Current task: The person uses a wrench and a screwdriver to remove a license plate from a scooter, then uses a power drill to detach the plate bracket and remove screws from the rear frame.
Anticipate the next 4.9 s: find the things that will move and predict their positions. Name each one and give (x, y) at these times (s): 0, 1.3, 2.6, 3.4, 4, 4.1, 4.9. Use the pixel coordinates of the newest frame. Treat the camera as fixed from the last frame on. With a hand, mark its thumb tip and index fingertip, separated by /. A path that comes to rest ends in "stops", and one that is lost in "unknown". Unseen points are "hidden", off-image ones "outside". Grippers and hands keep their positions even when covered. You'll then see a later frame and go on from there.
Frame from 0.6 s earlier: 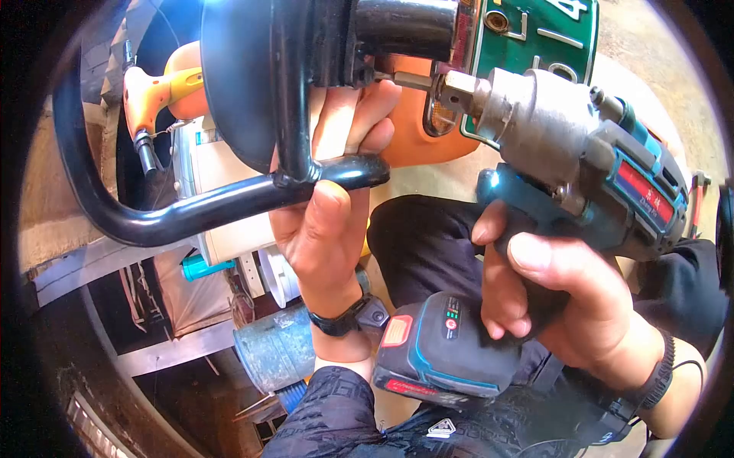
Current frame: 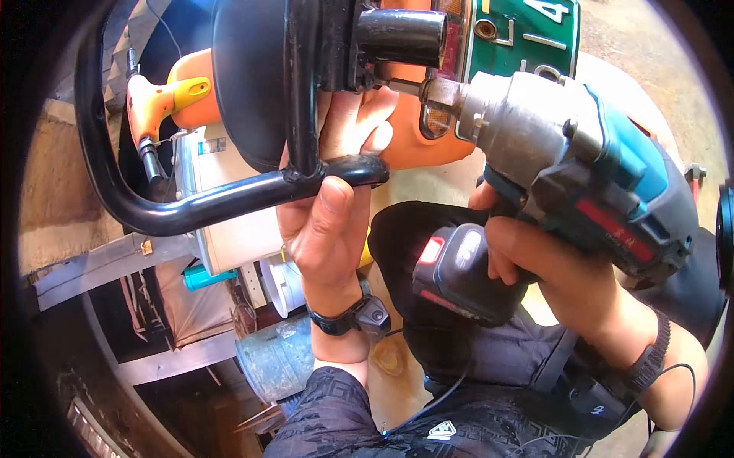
teal and black cordless impact driver: (568, 183) (564, 182) (608, 210) (681, 313) (602, 267) (605, 260) (598, 263)
left hand: (337, 187)/(310, 88) (316, 225)/(300, 91) (321, 174)/(299, 95) (331, 201)/(320, 137) (273, 424)/(360, 411) (299, 419)/(380, 395) (334, 217)/(352, 205)
right hand: (495, 220)/(475, 196) (546, 237)/(511, 229) (610, 300)/(533, 299) (603, 421)/(590, 410) (515, 395)/(509, 360) (514, 391)/(510, 360) (524, 384)/(520, 345)

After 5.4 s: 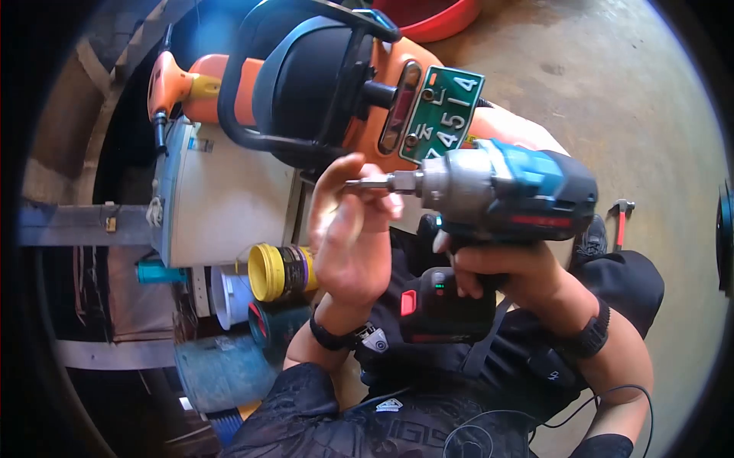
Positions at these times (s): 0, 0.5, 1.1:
teal and black cordless impact driver: (493, 208) (466, 200) (414, 177)
left hand: (335, 204)/(348, 156) (337, 215)/(341, 174) (326, 203)/(317, 180)
right hand: (458, 251)/(446, 241) (432, 267)/(431, 218) (406, 250)/(396, 223)

